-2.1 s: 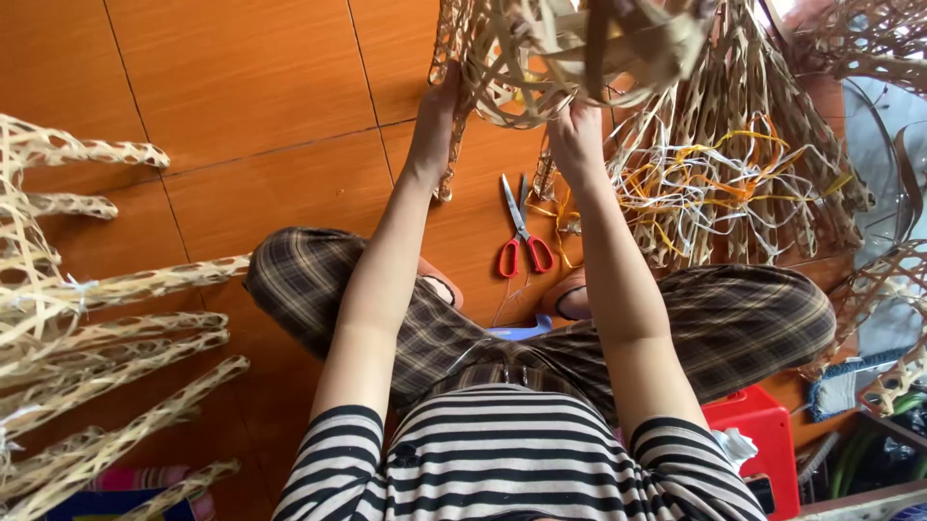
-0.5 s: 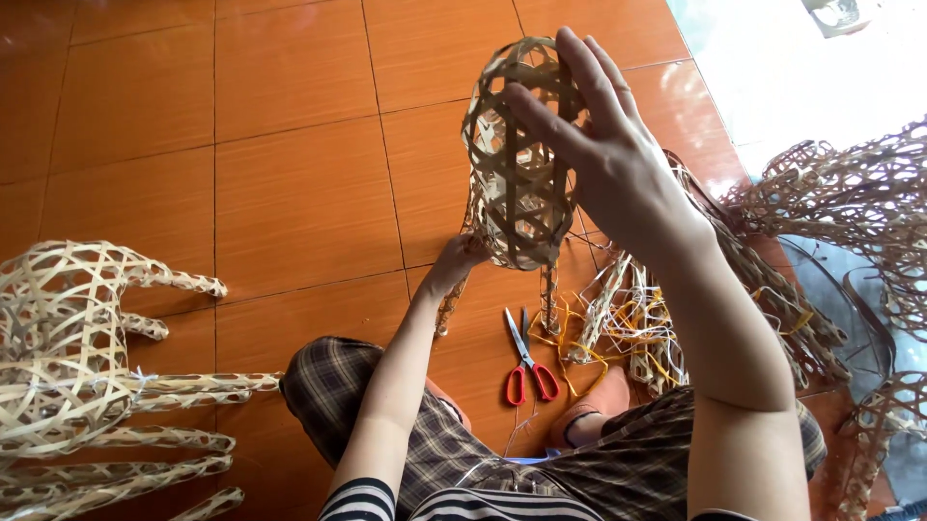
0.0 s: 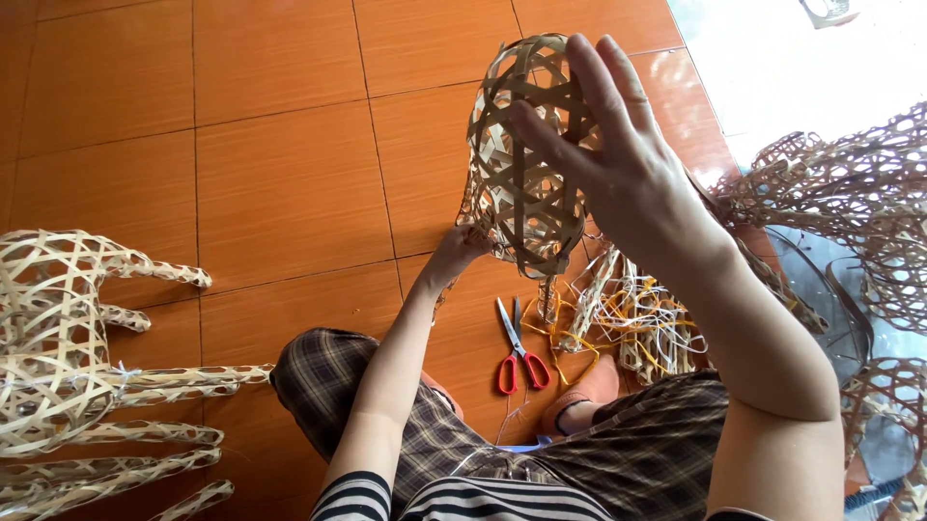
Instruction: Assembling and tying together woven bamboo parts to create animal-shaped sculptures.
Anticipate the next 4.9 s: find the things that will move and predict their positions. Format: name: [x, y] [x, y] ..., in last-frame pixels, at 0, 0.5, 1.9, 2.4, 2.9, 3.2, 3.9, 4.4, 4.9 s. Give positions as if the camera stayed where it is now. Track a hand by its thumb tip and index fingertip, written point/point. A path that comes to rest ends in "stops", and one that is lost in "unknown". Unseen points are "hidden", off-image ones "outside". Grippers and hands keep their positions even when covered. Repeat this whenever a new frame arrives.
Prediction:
woven bamboo horse figure: [524, 174] [525, 148] [507, 139] [440, 128] [431, 125] [422, 120] [403, 134] stops
red-handled scissors: [517, 352] [517, 352] [517, 352] [516, 349] [517, 345] [522, 330] [562, 223] [569, 222] [570, 214]
left hand: [496, 241]/[486, 245] [491, 235]/[481, 240] [472, 220]/[470, 227] [427, 197]/[418, 212] [424, 194]/[413, 210] [426, 194]/[414, 201] [419, 194]/[398, 201] [424, 196]/[403, 203] [425, 198]/[403, 205]
right hand: [591, 159]/[516, 114] [604, 174]/[633, 119] [562, 242]/[553, 246] [527, 365]/[531, 351] [520, 365]/[527, 328] [508, 326]/[510, 326] [596, 214]/[532, 219] [600, 207]/[544, 211] [597, 200]/[547, 201]

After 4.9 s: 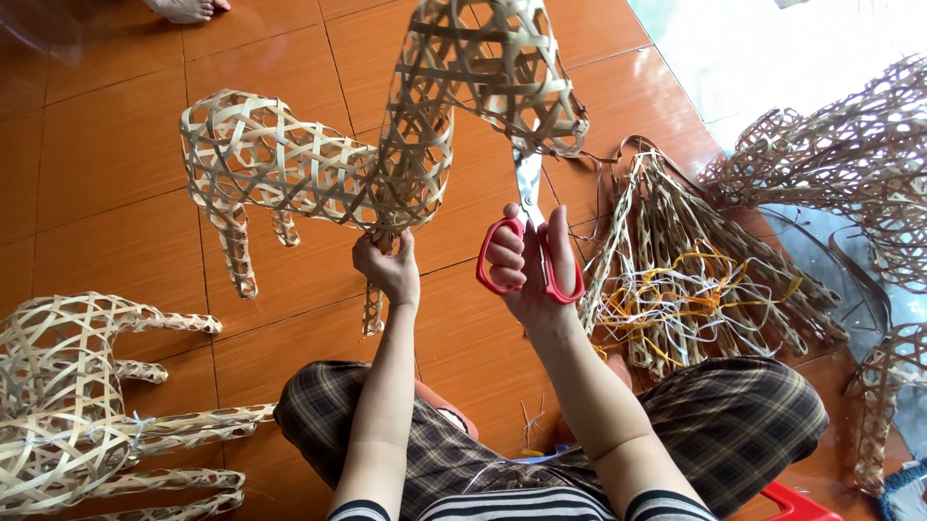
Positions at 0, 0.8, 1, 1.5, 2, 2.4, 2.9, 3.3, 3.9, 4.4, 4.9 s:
woven bamboo horse figure: [385, 171] [383, 180] [382, 178] [382, 178] [381, 171] [379, 178] [372, 177] [369, 173] [396, 158] [452, 168] [465, 177]
red-handled scissors: [530, 224] [535, 225] [534, 225] [539, 228] [540, 224] [544, 226] [549, 229] [550, 228] [569, 259] [569, 242] [591, 226]
left hand: [407, 226]/[387, 235] [407, 226]/[390, 240] [408, 225]/[391, 238] [404, 224]/[388, 240] [404, 223]/[387, 242] [403, 223]/[383, 233] [400, 222]/[382, 236] [403, 221]/[383, 234] [393, 216]/[378, 230] [426, 230]/[412, 245] [428, 235]/[420, 248]
right hand: [564, 207]/[514, 214] [553, 202]/[524, 208] [537, 211]/[522, 212] [544, 221]/[528, 223] [546, 223]/[527, 225] [556, 224]/[541, 224] [557, 226]/[545, 227] [564, 219]/[549, 230] [560, 266]/[557, 264] [566, 267]/[567, 249] [586, 248]/[588, 239]

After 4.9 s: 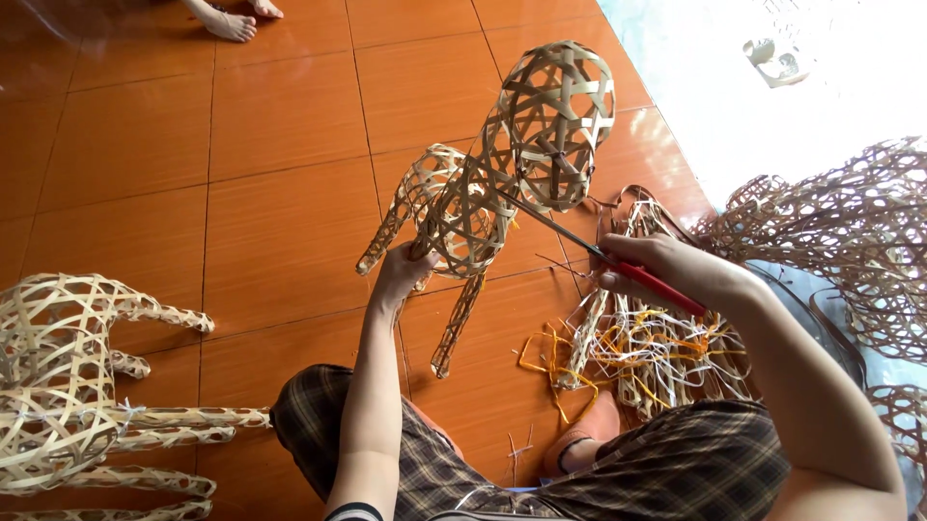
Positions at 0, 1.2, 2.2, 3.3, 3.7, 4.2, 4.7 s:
woven bamboo horse figure: [478, 200] [482, 201] [487, 200] [499, 244] [437, 277] [520, 275] [527, 250]
red-handled scissors: [608, 260] [605, 260] [558, 300] stops
left hand: [437, 253]/[427, 264] [440, 256]/[429, 267] [458, 268]/[443, 279] [461, 263]/[462, 261] [453, 255]/[451, 264] [455, 268]/[451, 266] [489, 260]/[482, 256]
right hand: [598, 280]/[599, 272] [592, 278]/[609, 269] [557, 294]/[556, 292] [584, 243]/[594, 226] [540, 352]/[536, 325] [569, 288]/[584, 267] [539, 263]/[538, 247]

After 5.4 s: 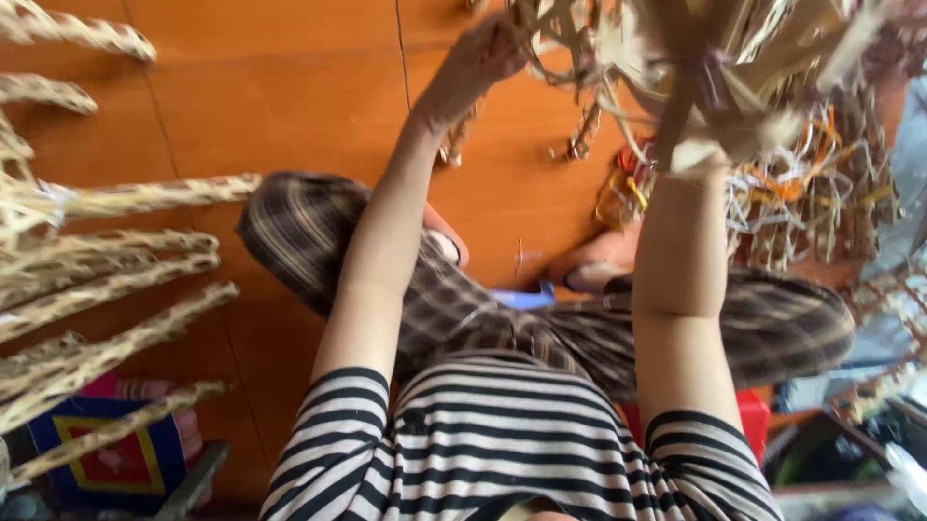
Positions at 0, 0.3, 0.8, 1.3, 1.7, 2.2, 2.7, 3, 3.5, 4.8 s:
woven bamboo horse figure: [608, 58] [614, 29] [637, 32] [619, 48] [632, 41] outside outside [610, 50] [637, 55] [453, 51]
left hand: [525, 58]/[515, 51] [512, 58]/[513, 51] [510, 33]/[532, 34] [491, 12]/[511, 51] outside/[515, 43] [483, 19]/[494, 51] [495, 19]/[508, 52] outside/[515, 43] [518, 9]/[522, 58] [486, 51]/[492, 70]
right hand: [600, 56]/[628, 14] [621, 2]/outside outside [599, 56]/[626, 23] [585, 81]/[612, 36] [852, 45]/outside outside [747, 6]/outside [622, 69]/[620, 52] [569, 183]/[575, 180]

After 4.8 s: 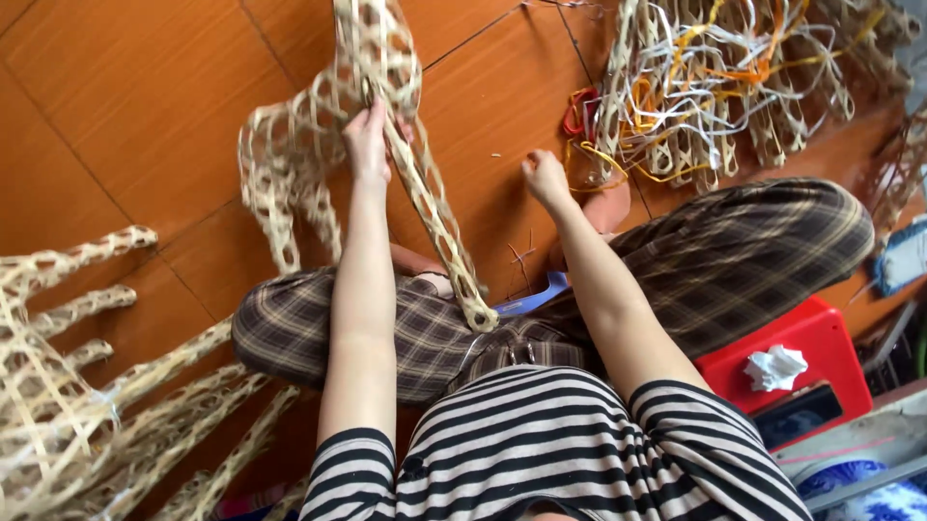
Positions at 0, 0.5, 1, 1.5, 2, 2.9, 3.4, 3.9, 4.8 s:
woven bamboo horse figure: [355, 109] [356, 107] [353, 115] [362, 134] [362, 134] [362, 134] [362, 134] [362, 134] [369, 124]
white plastic tie strip: hidden hidden [665, 61] [434, 107] [523, 97] [497, 136] [482, 180] [473, 210] [497, 141]
left hand: [375, 99]/[390, 111] [387, 101]/[395, 129] [381, 99]/[382, 105] [295, 87]/[299, 68] [173, 136]/[166, 116] [451, 179]/[453, 175] [471, 165]/[479, 158] [476, 191]/[480, 186] [404, 159]/[402, 136]
right hand: [522, 162]/[527, 156] [614, 90]/[631, 71] [596, 28]/[603, 7] [531, 105]/[509, 89] [873, 32]/[871, 7] [550, 88]/[543, 85] [500, 197]/[482, 179] [451, 205]/[442, 168] [433, 115]/[440, 117]

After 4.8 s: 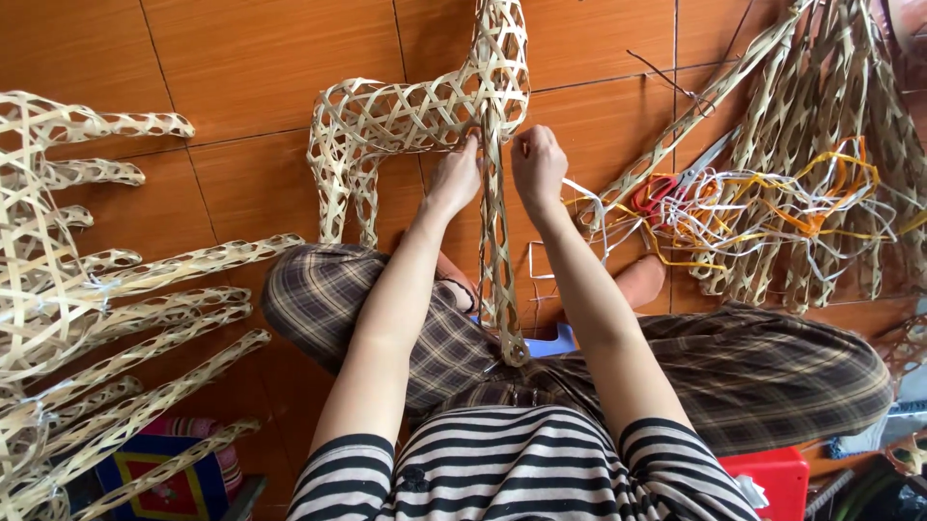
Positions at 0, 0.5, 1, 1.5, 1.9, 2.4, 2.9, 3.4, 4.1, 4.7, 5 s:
woven bamboo horse figure: [449, 116] [447, 114] [447, 108] [452, 100] [445, 89] [444, 98] [448, 93] [449, 92] [456, 113] stops
white plastic tie strip: [568, 188] [562, 185] [559, 184] [566, 192] [549, 192] [484, 116] [478, 102] [494, 94] [515, 114] [512, 107] [526, 112]
left hand: [465, 163]/[473, 140] [469, 163]/[472, 130] [470, 155]/[475, 130] [480, 134]/[486, 135] [487, 110]/[482, 114] [449, 119]/[449, 127] [474, 93]/[475, 100] [493, 102]/[499, 97] [510, 119]/[504, 112] [499, 111]/[504, 114] [509, 112]/[499, 122]
right hand: [518, 136]/[523, 141] [510, 130]/[521, 140] [500, 129]/[501, 125] [503, 129]/[490, 121] [490, 128]/[488, 114] [492, 120]/[497, 117] [489, 106]/[489, 104] [510, 94]/[496, 74] [517, 117]/[516, 110] [518, 105]/[526, 103] [526, 114]/[533, 122]

